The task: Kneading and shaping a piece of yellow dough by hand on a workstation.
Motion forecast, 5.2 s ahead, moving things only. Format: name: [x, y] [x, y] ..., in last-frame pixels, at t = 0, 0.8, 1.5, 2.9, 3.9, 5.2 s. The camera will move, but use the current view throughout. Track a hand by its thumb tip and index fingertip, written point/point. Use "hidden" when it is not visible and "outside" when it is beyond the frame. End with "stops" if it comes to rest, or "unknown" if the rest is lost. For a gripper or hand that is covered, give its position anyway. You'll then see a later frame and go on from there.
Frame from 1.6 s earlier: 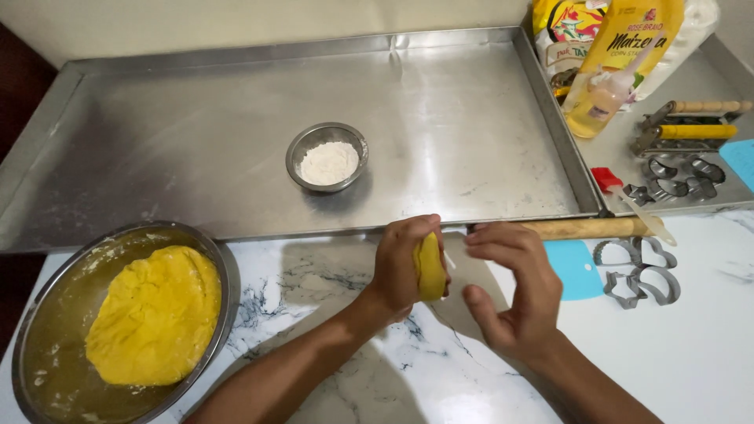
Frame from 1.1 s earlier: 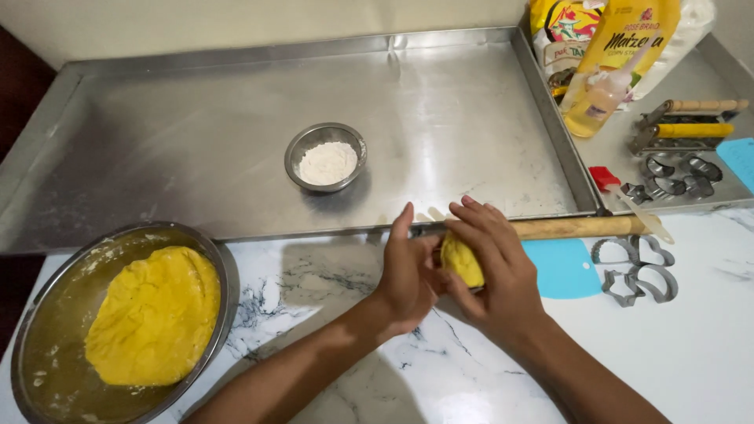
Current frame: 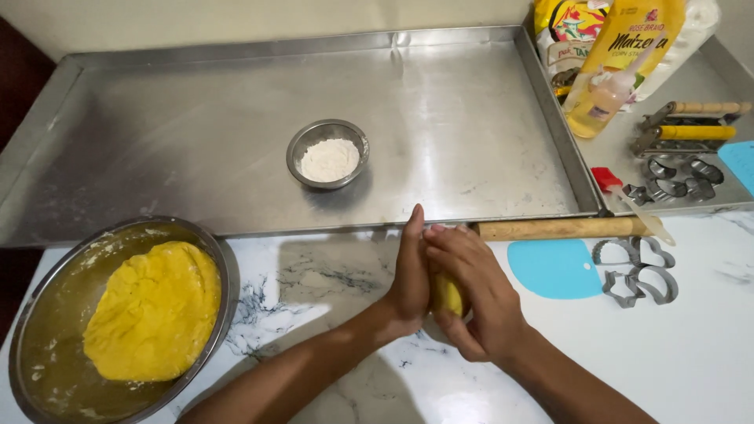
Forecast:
small piece of yellow dough: [447, 291] [485, 260] hidden [457, 266] [454, 257] [444, 246]
left hand: [416, 212]/[470, 242] [429, 227]/[458, 224] [527, 345]/[509, 260] [405, 211]/[484, 246] [464, 253]/[452, 219] [430, 207]/[422, 231]
right hand: [439, 303]/[435, 249] [450, 260]/[472, 217] [513, 225]/[469, 232] [446, 266]/[456, 241] [452, 246]/[450, 241] [443, 258]/[442, 242]

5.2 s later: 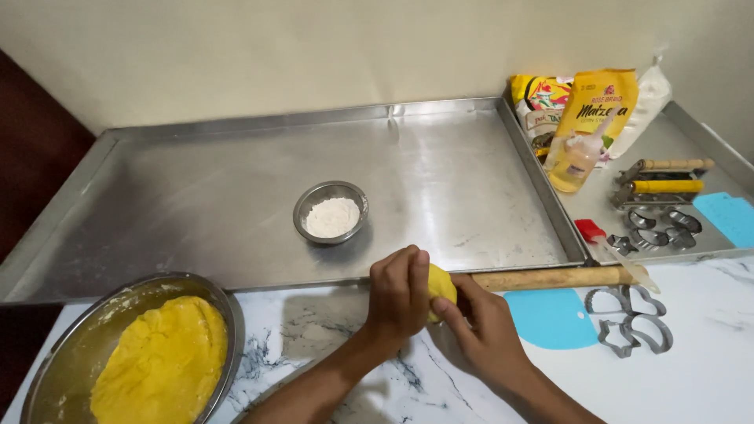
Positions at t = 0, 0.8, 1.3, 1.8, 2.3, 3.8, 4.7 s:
small piece of yellow dough: [437, 290] [452, 297] [450, 297] [446, 295] [449, 298] [449, 326] [448, 326]
left hand: [421, 253]/[416, 276] [439, 273]/[440, 280] [430, 263]/[427, 281] [415, 268]/[440, 291] [423, 267]/[438, 281] [458, 350]/[446, 332] [463, 336]/[442, 327]
right hand: [437, 301]/[437, 286] [446, 279]/[463, 292] [446, 290]/[458, 266] [465, 272]/[468, 285] [456, 282]/[469, 294] [455, 332]/[461, 309] [455, 316]/[464, 309]

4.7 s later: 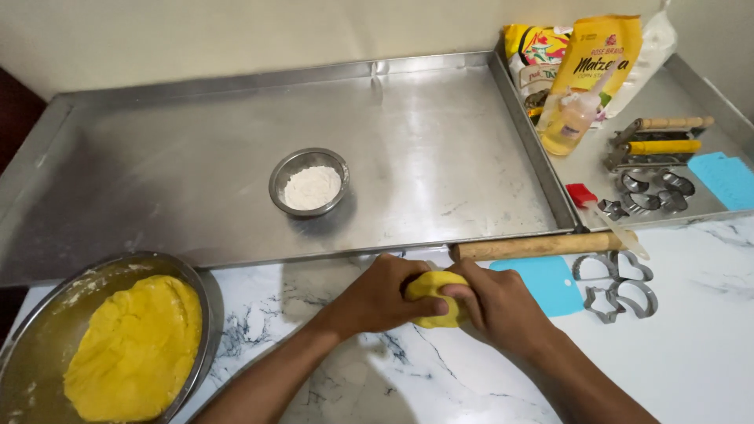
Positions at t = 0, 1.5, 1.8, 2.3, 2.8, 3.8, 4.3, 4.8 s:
left hand: [452, 310]/[430, 299] [445, 298]/[415, 308] [450, 323]/[423, 312] [447, 297]/[413, 310] [449, 316]/[414, 320] [451, 325]/[421, 314] [444, 301]/[414, 315] [444, 319]/[414, 320]
right hand: [444, 288]/[453, 280] [454, 273]/[454, 265] [450, 279]/[449, 274] [451, 273]/[455, 271] [446, 285]/[439, 264] [448, 275]/[452, 275] [454, 267]/[442, 263] [443, 281]/[443, 277]

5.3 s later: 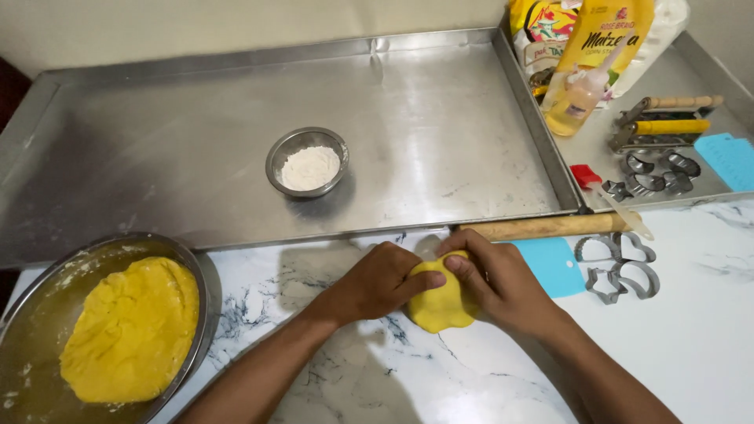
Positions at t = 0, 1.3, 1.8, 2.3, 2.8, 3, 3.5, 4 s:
small piece of yellow dough: [442, 293] [449, 263] [447, 257] [451, 255] [444, 245] [442, 261] [439, 266] [437, 260]
left hand: [444, 280]/[404, 292] [452, 280]/[421, 271] [452, 271]/[434, 239] [451, 261]/[438, 245] [438, 248]/[428, 236] [447, 261]/[435, 244] [447, 262]/[430, 250] [422, 232]/[418, 249]
right hand: [448, 260]/[444, 256] [449, 273]/[449, 254] [442, 267]/[457, 247] [459, 246]/[462, 241] [477, 228]/[458, 227] [447, 256]/[450, 242] [454, 249]/[457, 247] [453, 244]/[454, 249]

